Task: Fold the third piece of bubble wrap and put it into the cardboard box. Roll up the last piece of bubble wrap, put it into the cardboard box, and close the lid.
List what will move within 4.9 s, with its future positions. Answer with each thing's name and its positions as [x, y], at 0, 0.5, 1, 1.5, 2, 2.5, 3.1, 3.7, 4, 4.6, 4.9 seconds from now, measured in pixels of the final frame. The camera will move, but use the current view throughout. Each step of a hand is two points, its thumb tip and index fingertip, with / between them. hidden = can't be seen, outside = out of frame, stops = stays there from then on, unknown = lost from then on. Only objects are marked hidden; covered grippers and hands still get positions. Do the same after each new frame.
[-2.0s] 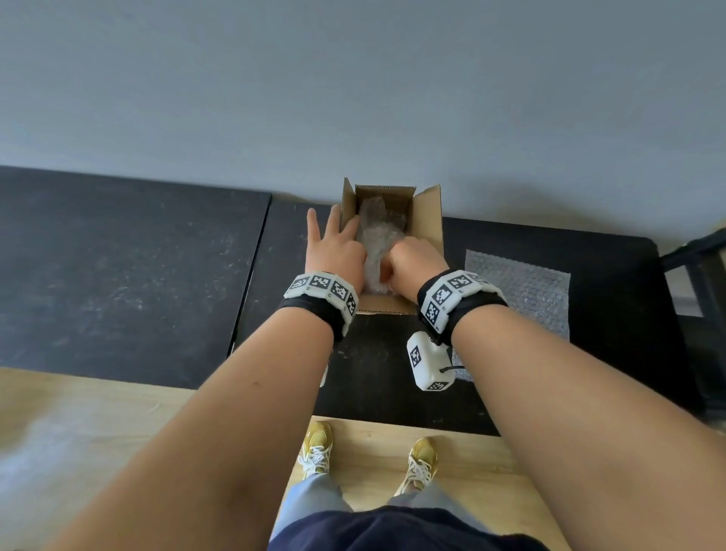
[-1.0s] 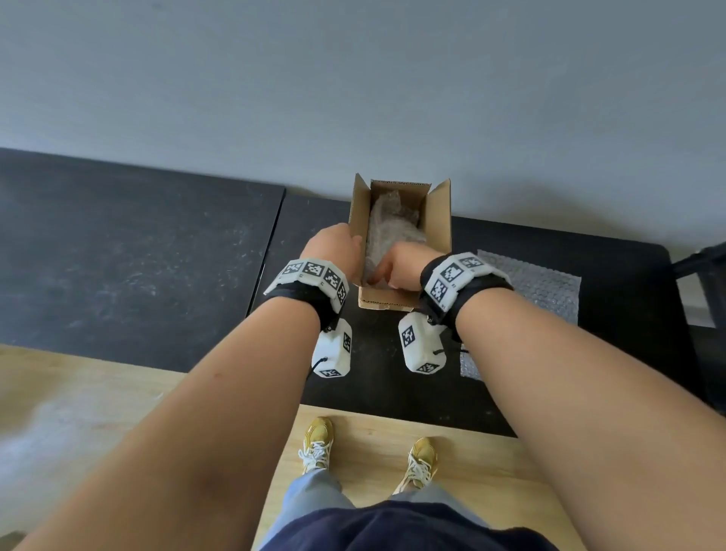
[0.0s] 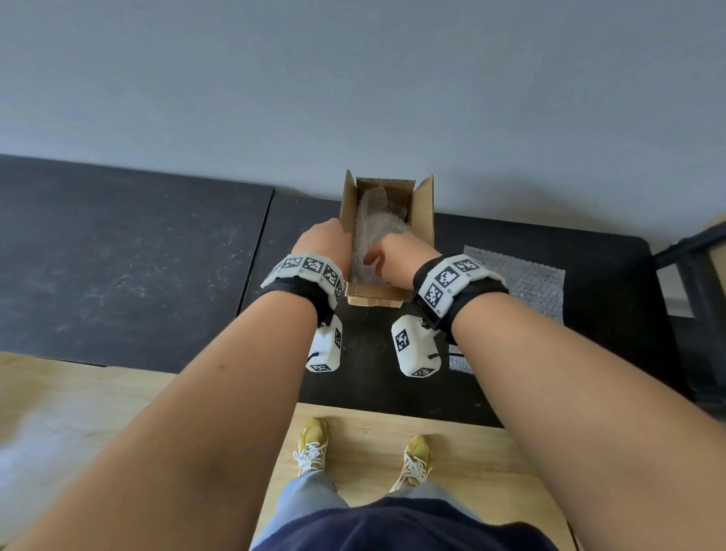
small cardboard box: [387, 237] [389, 238] [392, 239] [378, 239] [345, 233] stops
bubble wrap sheet: [517, 295] [517, 295] [517, 295] [517, 295] [517, 295] [524, 320] [519, 307] [519, 294] [513, 295] [515, 289] [513, 284]
folded bubble wrap: [374, 240] [379, 241] [379, 242] [372, 246] [362, 223] stops
left hand: [342, 233]/[338, 243] [339, 237]/[337, 240] [350, 245]/[341, 242] [332, 224]/[340, 217] [454, 237]/[464, 228] [470, 379]/[478, 352] [472, 325]/[484, 313] [477, 303]/[481, 300] [472, 298]/[465, 286] [485, 300]/[486, 291] [473, 275]/[465, 265]
right hand: [381, 264]/[367, 262] [373, 275]/[379, 275] [385, 270]/[386, 266] [463, 228]/[440, 228] [525, 294]/[512, 292] [524, 366]/[517, 355] [538, 335]/[533, 329] [527, 317]/[522, 316] [537, 304]/[536, 306] [535, 292]/[527, 297] [536, 278]/[538, 274]

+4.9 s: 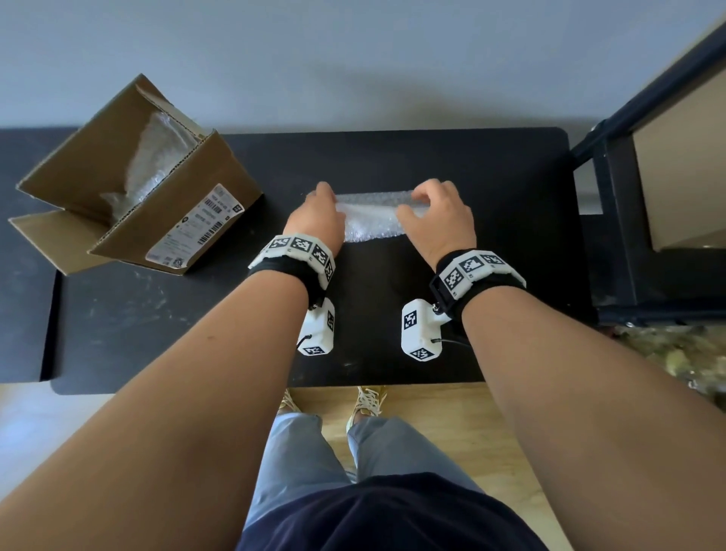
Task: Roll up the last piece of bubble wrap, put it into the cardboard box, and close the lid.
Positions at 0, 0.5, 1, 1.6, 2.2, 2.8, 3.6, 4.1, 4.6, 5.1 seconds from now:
small cardboard box: [142, 184] [142, 184] [142, 184] [142, 184] [142, 184] [142, 184] [171, 188] [179, 187] [184, 186] [188, 190]
bubble wrap sheet: [374, 217] [382, 216] [365, 178] [337, 216] [319, 250] [269, 199] outside [44, 119] [86, 142] [129, 153]
left hand: [333, 210]/[327, 198] [353, 218]/[360, 187] [362, 193]/[359, 197] [326, 209]/[332, 218] [307, 224]/[315, 207] [261, 164]/[249, 135] [61, 153]/[85, 144] [80, 159]/[88, 147] [84, 145]/[114, 154] [82, 141]/[111, 150]
right hand: [403, 204]/[413, 197] [394, 200]/[404, 200] [379, 180]/[384, 174] [374, 207]/[357, 194] [375, 197]/[351, 179] [295, 191]/[302, 162] [120, 107]/[99, 88] [160, 124]/[154, 103] [176, 139]/[181, 143] [199, 169]/[212, 168]

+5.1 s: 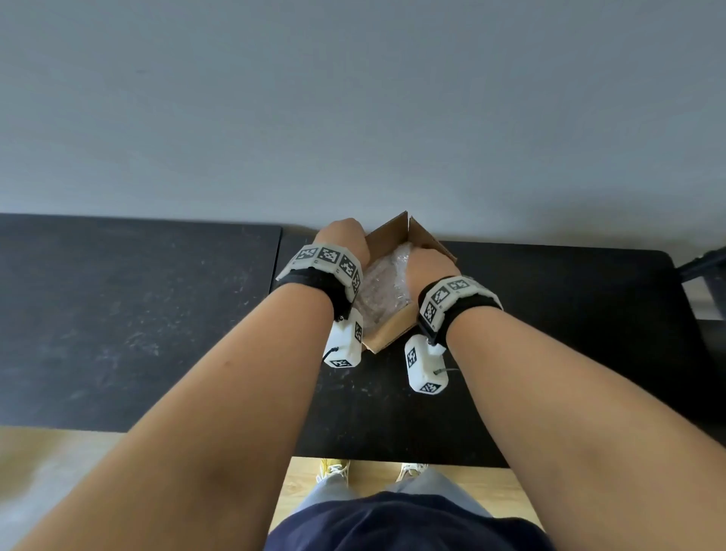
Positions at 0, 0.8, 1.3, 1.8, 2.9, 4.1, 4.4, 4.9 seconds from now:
left hand: [350, 248]/[357, 253] [359, 249]/[365, 256] [360, 254]/[365, 259] [362, 263]/[365, 216] [350, 267]/[357, 246] [333, 249]/[321, 251] [366, 261]/[365, 278] [387, 289]/[362, 269]
right hand: [419, 271]/[418, 269] [407, 293]/[411, 296] [401, 282]/[403, 287] [406, 284]/[416, 266] [417, 276]/[411, 263] [449, 273]/[442, 278] [425, 267]/[432, 273] [430, 271]/[440, 276]

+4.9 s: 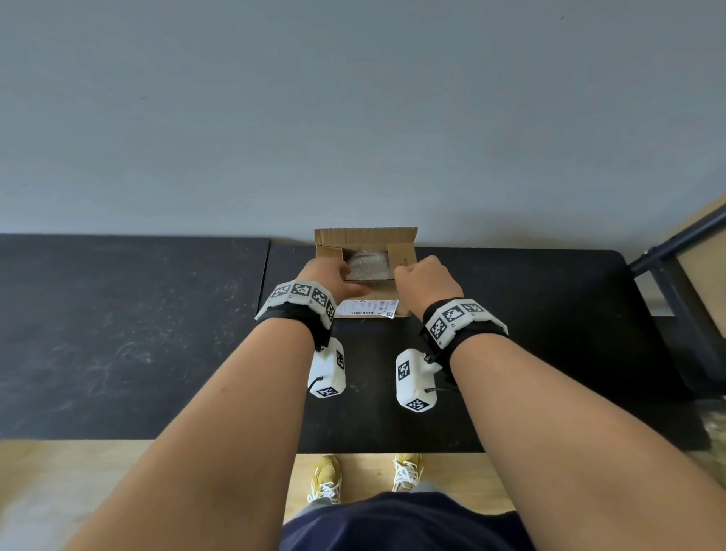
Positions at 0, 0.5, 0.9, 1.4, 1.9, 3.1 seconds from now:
small cardboard box: [366, 275] [369, 275] [366, 276] [366, 276] [373, 255] [380, 233]
left hand: [370, 286]/[346, 271] [344, 274]/[324, 232] [348, 267]/[343, 251] [344, 270]/[344, 253] [353, 245]/[347, 229] [341, 224]/[344, 203]
right hand: [407, 267]/[417, 273] [405, 281]/[420, 250] [410, 271]/[399, 251] [399, 275]/[389, 255] [402, 248]/[399, 233] [409, 223]/[407, 198]

